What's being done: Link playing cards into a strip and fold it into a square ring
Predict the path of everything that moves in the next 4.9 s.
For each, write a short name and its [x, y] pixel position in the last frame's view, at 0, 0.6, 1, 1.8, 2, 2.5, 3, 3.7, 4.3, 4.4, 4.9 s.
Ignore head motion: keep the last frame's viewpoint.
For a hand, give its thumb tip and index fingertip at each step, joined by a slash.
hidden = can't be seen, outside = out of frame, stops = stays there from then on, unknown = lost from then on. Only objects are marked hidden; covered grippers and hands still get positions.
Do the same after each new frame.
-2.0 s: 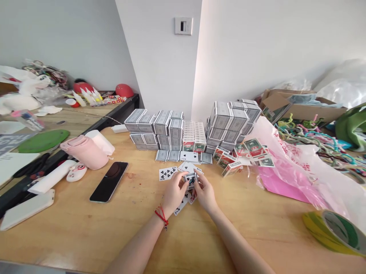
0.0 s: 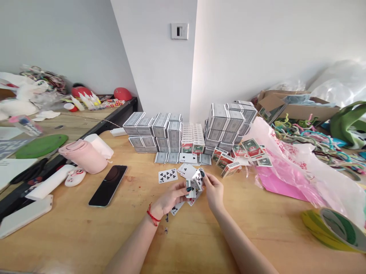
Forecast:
folded playing card link: [194, 183] [190, 185] [191, 185] [190, 187] [189, 187] [189, 189] [192, 187] [189, 182] stops
left hand: [190, 189]/[192, 189] [188, 193]/[187, 193] [187, 193]/[187, 194] [187, 196]/[184, 196] [189, 196]/[184, 197] [187, 196]/[183, 199] [192, 195]/[190, 198] [187, 186]/[189, 186] [193, 193]/[189, 177] stops
right hand: [203, 176]/[200, 174] [197, 179]/[199, 181] [195, 179]/[197, 183] [193, 181]/[194, 185] [193, 181]/[193, 186] [190, 182]/[189, 187] [194, 181]/[197, 187] [189, 191]/[196, 170] [197, 182]/[196, 169] [197, 182]/[196, 169] [197, 180]/[193, 171]

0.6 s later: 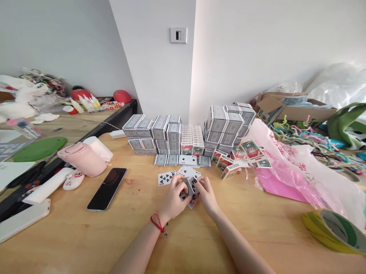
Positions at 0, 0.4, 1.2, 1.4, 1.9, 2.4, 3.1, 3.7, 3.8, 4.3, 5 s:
left hand: [188, 195]/[187, 196] [187, 196]/[187, 196] [187, 199]/[184, 199] [189, 198]/[184, 199] [188, 199]/[183, 201] [192, 198]/[190, 200] [187, 188]/[189, 188] [193, 195]/[189, 179] [193, 196]/[191, 180] [192, 195]/[190, 177] [186, 192]/[187, 177]
right hand: [197, 181]/[199, 183] [195, 181]/[197, 186] [193, 183]/[194, 188] [193, 184]/[193, 188] [190, 184]/[189, 189] [194, 183]/[198, 189] [189, 194]/[196, 172] [197, 184]/[196, 171] [197, 185]/[195, 171] [197, 183]/[193, 173] [193, 184]/[189, 184]

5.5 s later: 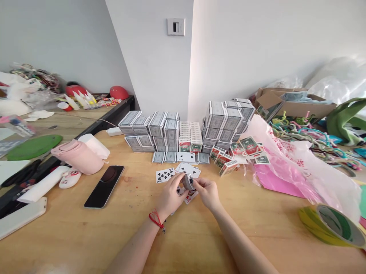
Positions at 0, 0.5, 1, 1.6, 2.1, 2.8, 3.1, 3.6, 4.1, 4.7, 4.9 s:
folded playing card link: [188, 183] [186, 180] [185, 183] [189, 181] [202, 166] [205, 158] stops
two of clubs card: [193, 171] [193, 171] [193, 171] [193, 171] [193, 171] [193, 171] [193, 171] [187, 171] [194, 165] [191, 172] [186, 177]
left hand: [185, 190]/[185, 174] [183, 187]/[183, 172] [184, 190]/[186, 176] [186, 184]/[184, 191] [181, 181]/[181, 181] [180, 183]/[180, 185] [177, 181]/[177, 183] [170, 179]/[170, 172] [166, 178]/[165, 170] [163, 174]/[164, 171] [168, 173]/[168, 173]
right hand: [192, 182]/[189, 183] [190, 186]/[186, 175] [191, 186]/[185, 184] [192, 180]/[193, 183] [206, 171]/[207, 173] [202, 164]/[201, 169] [193, 177]/[195, 168] [198, 174]/[202, 166] [204, 170]/[205, 177] [203, 170]/[203, 169] [197, 173]/[196, 172]

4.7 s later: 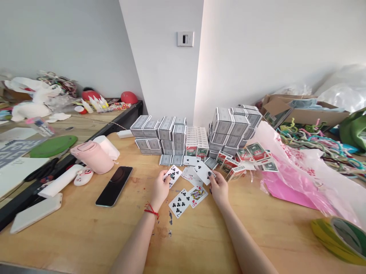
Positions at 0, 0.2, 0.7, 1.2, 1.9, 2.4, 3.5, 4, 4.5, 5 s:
ten of clubs card: [173, 176] [179, 177] [189, 186] [191, 185] [190, 185] [190, 185] [193, 186] [194, 186] [192, 188] [191, 188]
two of clubs card: [204, 173] [199, 177] [194, 183] [197, 181] [197, 181] [196, 181] [189, 182] [201, 180] stops
left hand: [170, 176]/[171, 174] [175, 176]/[175, 175] [187, 183]/[181, 191] [185, 182]/[185, 186] [185, 182]/[184, 184] [184, 182]/[183, 186] [185, 181]/[184, 188] [189, 185]/[191, 188] [190, 185]/[189, 190] [189, 184]/[186, 190]
right hand: [210, 174]/[209, 174] [203, 177]/[202, 176] [196, 182]/[196, 186] [198, 182]/[197, 179] [198, 182]/[197, 188] [198, 181]/[196, 186] [196, 184]/[198, 189] [198, 184]/[197, 185] [196, 185]/[197, 189] [195, 185]/[194, 186]

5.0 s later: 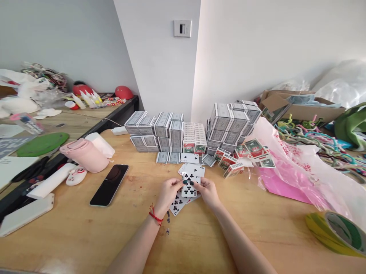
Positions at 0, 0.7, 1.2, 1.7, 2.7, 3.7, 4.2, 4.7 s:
left hand: [186, 182]/[184, 188] [184, 180]/[181, 191] [181, 180]/[180, 188] [187, 185]/[191, 185] [181, 182]/[180, 191] [184, 183]/[185, 189] [186, 182]/[186, 194] [186, 182]/[187, 189]
right hand: [192, 183]/[191, 183] [190, 185]/[191, 186] [193, 184]/[192, 190] [192, 183]/[192, 189] [193, 182]/[190, 187] [192, 182]/[192, 185] [194, 181]/[197, 193] [196, 180]/[193, 182]

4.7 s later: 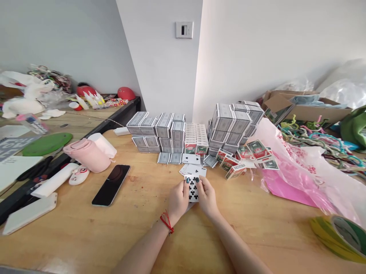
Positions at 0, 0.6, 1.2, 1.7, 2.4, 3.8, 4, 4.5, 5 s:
left hand: [188, 183]/[189, 190] [184, 183]/[184, 178] [183, 181]/[184, 178] [185, 182]/[186, 179] [183, 183]/[186, 184] [187, 181]/[190, 184] [187, 181]/[190, 185] [187, 182]/[185, 189] [188, 182]/[189, 187]
right hand: [197, 181]/[195, 183] [197, 182]/[195, 174] [197, 182]/[192, 174] [197, 182]/[192, 177] [195, 185]/[194, 185] [193, 185]/[195, 188] stops

